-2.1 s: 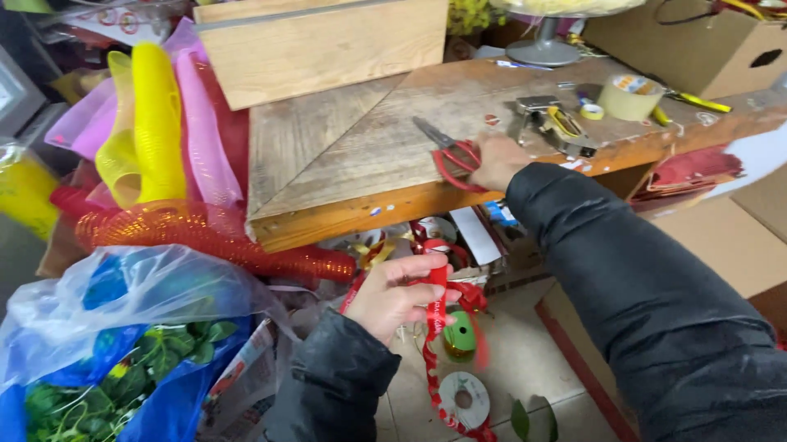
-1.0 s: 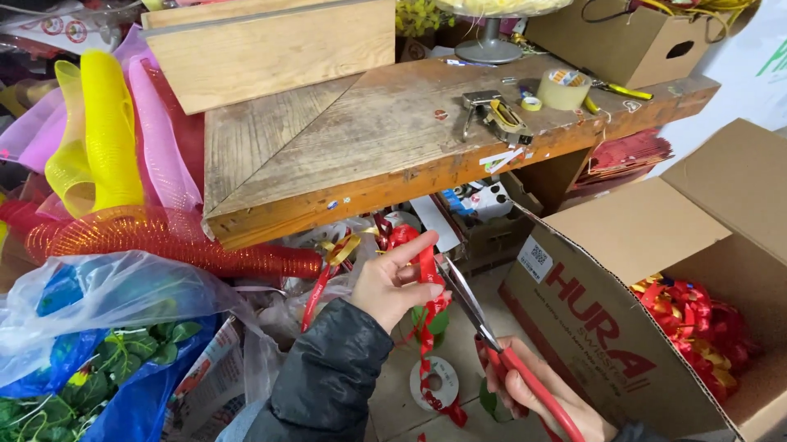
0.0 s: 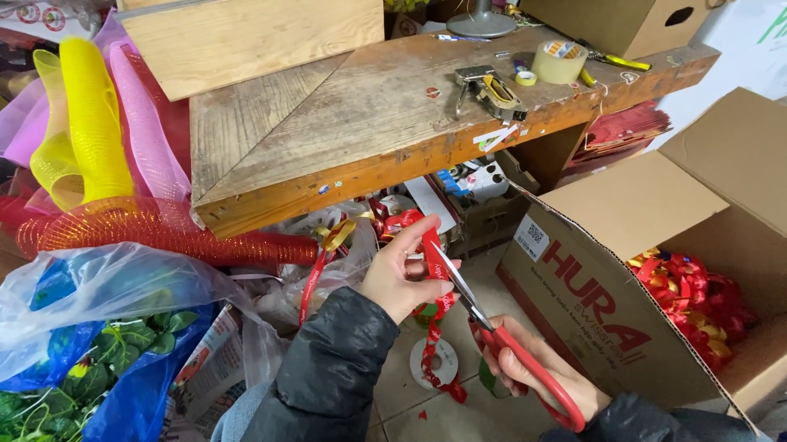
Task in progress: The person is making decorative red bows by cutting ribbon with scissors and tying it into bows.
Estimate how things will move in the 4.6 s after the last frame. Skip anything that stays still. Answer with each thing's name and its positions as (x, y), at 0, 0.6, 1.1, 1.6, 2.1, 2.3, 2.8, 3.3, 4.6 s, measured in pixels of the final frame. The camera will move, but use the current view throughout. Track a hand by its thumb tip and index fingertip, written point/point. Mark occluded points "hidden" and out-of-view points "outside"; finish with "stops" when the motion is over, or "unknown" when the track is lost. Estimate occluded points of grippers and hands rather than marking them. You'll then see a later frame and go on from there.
red-handled scissors: (492, 331) (495, 332) (514, 320) (488, 336) (494, 325) (496, 323) (497, 325) (498, 327) (382, 124)
finished red ribbon bow: (421, 243) (419, 244) (393, 231) (392, 234) (406, 235) (418, 236) (418, 240) (418, 242) (371, 259)
left hand: (449, 288)/(440, 219) (449, 287)/(440, 222) (405, 231)/(392, 196) (416, 244)/(393, 200) (445, 262)/(415, 208) (450, 267)/(422, 208) (446, 265)/(421, 209) (445, 266)/(417, 209) (329, 226)/(371, 217)
right hand: (497, 348)/(481, 350) (495, 351)/(498, 364) (537, 341)/(491, 372) (504, 335)/(477, 390) (507, 325)/(479, 377) (504, 326)/(485, 368) (501, 333)/(508, 372) (498, 335)/(504, 373) (393, 145)/(399, 132)

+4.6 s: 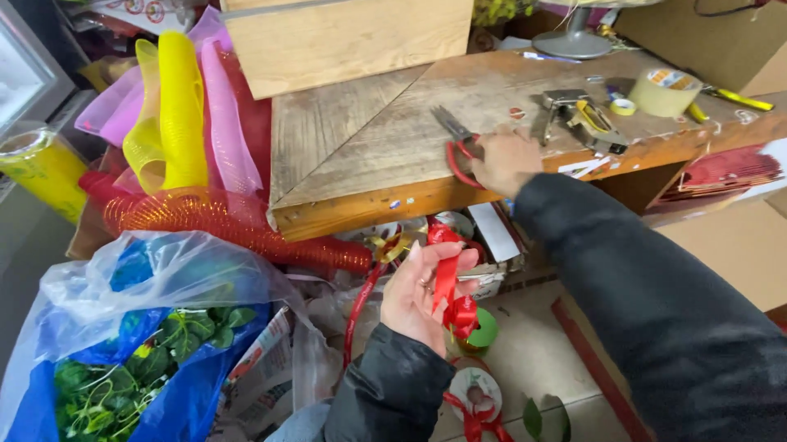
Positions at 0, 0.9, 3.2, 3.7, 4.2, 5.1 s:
red-handled scissors: (462, 142) (479, 156) stops
red printed ribbon length: (477, 420) (477, 420) hidden hidden hidden (601, 356)
left hand: (414, 252)/(455, 246) (508, 286)/(526, 278) unknown
right hand: (473, 167)/(481, 153) outside unknown

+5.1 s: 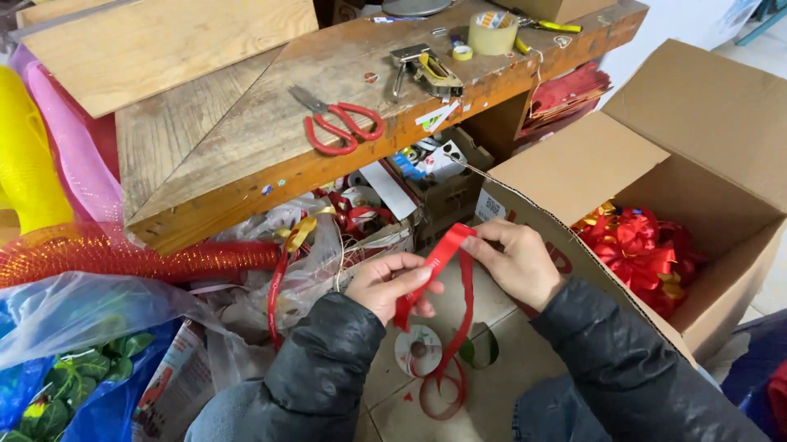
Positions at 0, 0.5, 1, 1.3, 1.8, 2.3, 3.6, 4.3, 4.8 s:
red printed ribbon length: (445, 255) (448, 260) (462, 258) (450, 262) (462, 269) (428, 255) (418, 260) (430, 263) (432, 263)
left hand: (427, 272)/(432, 268) (435, 274)/(443, 271) (441, 286)/(438, 273) (441, 277)/(437, 267) (460, 298)/(455, 278) (439, 266)/(432, 261) (421, 256)/(419, 256) (436, 263)/(430, 259) (438, 266)/(433, 261)
right hand: (471, 240)/(463, 236) (484, 236)/(471, 222) (493, 222)/(484, 215) (467, 242)/(455, 243) (464, 240)/(449, 247) (450, 275)/(435, 252) (607, 207)/(600, 207) (461, 258)/(459, 253) (460, 260)/(458, 255)

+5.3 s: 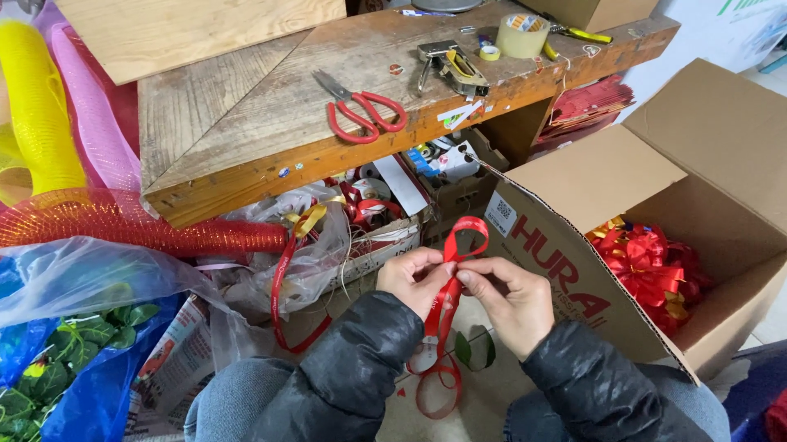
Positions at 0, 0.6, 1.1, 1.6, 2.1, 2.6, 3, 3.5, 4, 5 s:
red printed ribbon length: (453, 270) (450, 264) (449, 263) (459, 262) (468, 266) (471, 267) (528, 231) (575, 226) (487, 324) (480, 271)
left hand: (451, 265)/(447, 261) (452, 262)/(446, 259) (451, 262)/(450, 256) (454, 264)/(454, 258) (464, 271)/(464, 262) (467, 272)/(464, 266) (484, 293)/(488, 273) (409, 259)/(410, 278) (459, 282)/(456, 314) (445, 264)/(424, 252)
right hand: (461, 271)/(457, 264) (475, 260)/(469, 257) (478, 258)/(470, 262) (474, 261)/(466, 259) (471, 265)/(457, 261) (467, 264)/(460, 263) (528, 220)/(524, 214) (584, 242)/(565, 236) (470, 332)/(459, 332) (479, 272)/(473, 266)

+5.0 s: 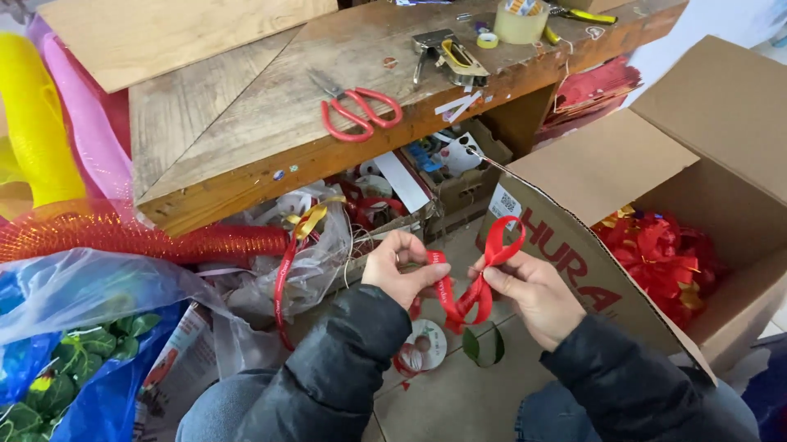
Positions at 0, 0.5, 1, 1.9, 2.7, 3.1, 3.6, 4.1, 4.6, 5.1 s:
red printed ribbon length: (482, 270) (482, 274) (485, 273) (483, 271) (495, 273) (506, 276) (509, 273) (500, 269) (495, 267) (491, 269)
left hand: (446, 264)/(423, 252) (468, 281)/(459, 249) (472, 283)/(462, 250) (470, 287)/(466, 252) (474, 293)/(474, 243) (466, 279)/(462, 252) (446, 266)/(444, 255) (458, 278)/(463, 250) (461, 282)/(468, 253) (469, 284)/(471, 253)
right hand: (480, 272)/(474, 265) (486, 265)/(478, 264) (485, 268)/(477, 268) (476, 273)/(468, 265) (478, 273)/(471, 270) (492, 283)/(479, 278) (507, 281)/(502, 285) (491, 276)/(487, 274) (485, 272)/(479, 263) (474, 274)/(473, 261)

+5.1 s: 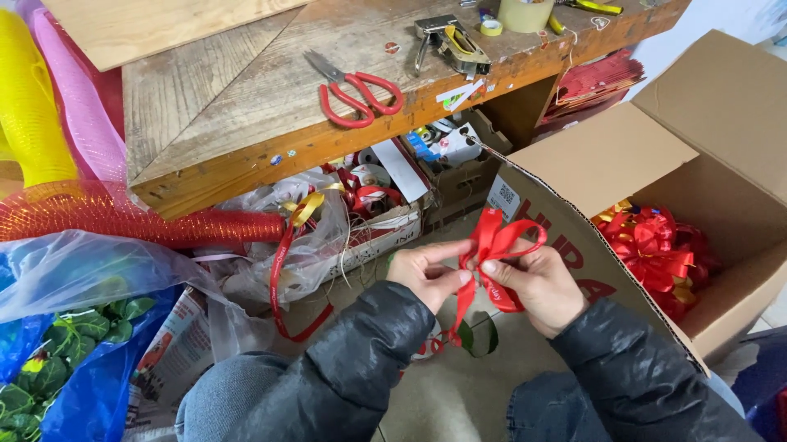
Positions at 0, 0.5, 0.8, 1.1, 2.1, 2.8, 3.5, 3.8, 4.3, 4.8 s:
red printed ribbon length: (489, 258) (488, 263) (555, 226) (641, 206) (455, 367) (489, 266) stops
left hand: (467, 273)/(470, 241) (468, 273)/(472, 242) (467, 284)/(460, 234) (429, 275)/(440, 264) (487, 293)/(500, 318) (443, 255)/(426, 234) (459, 270)/(456, 237) (463, 273)/(458, 239) (464, 274)/(459, 237) (467, 273)/(464, 236)
right hand: (473, 262)/(472, 250) (466, 265)/(462, 261) (543, 217)/(545, 208) (621, 197)/(620, 183) (439, 384)/(434, 379) (483, 262)/(478, 255) (485, 259)/(476, 253) (486, 257)/(478, 256) (491, 254)/(481, 252) (478, 256)/(471, 255)

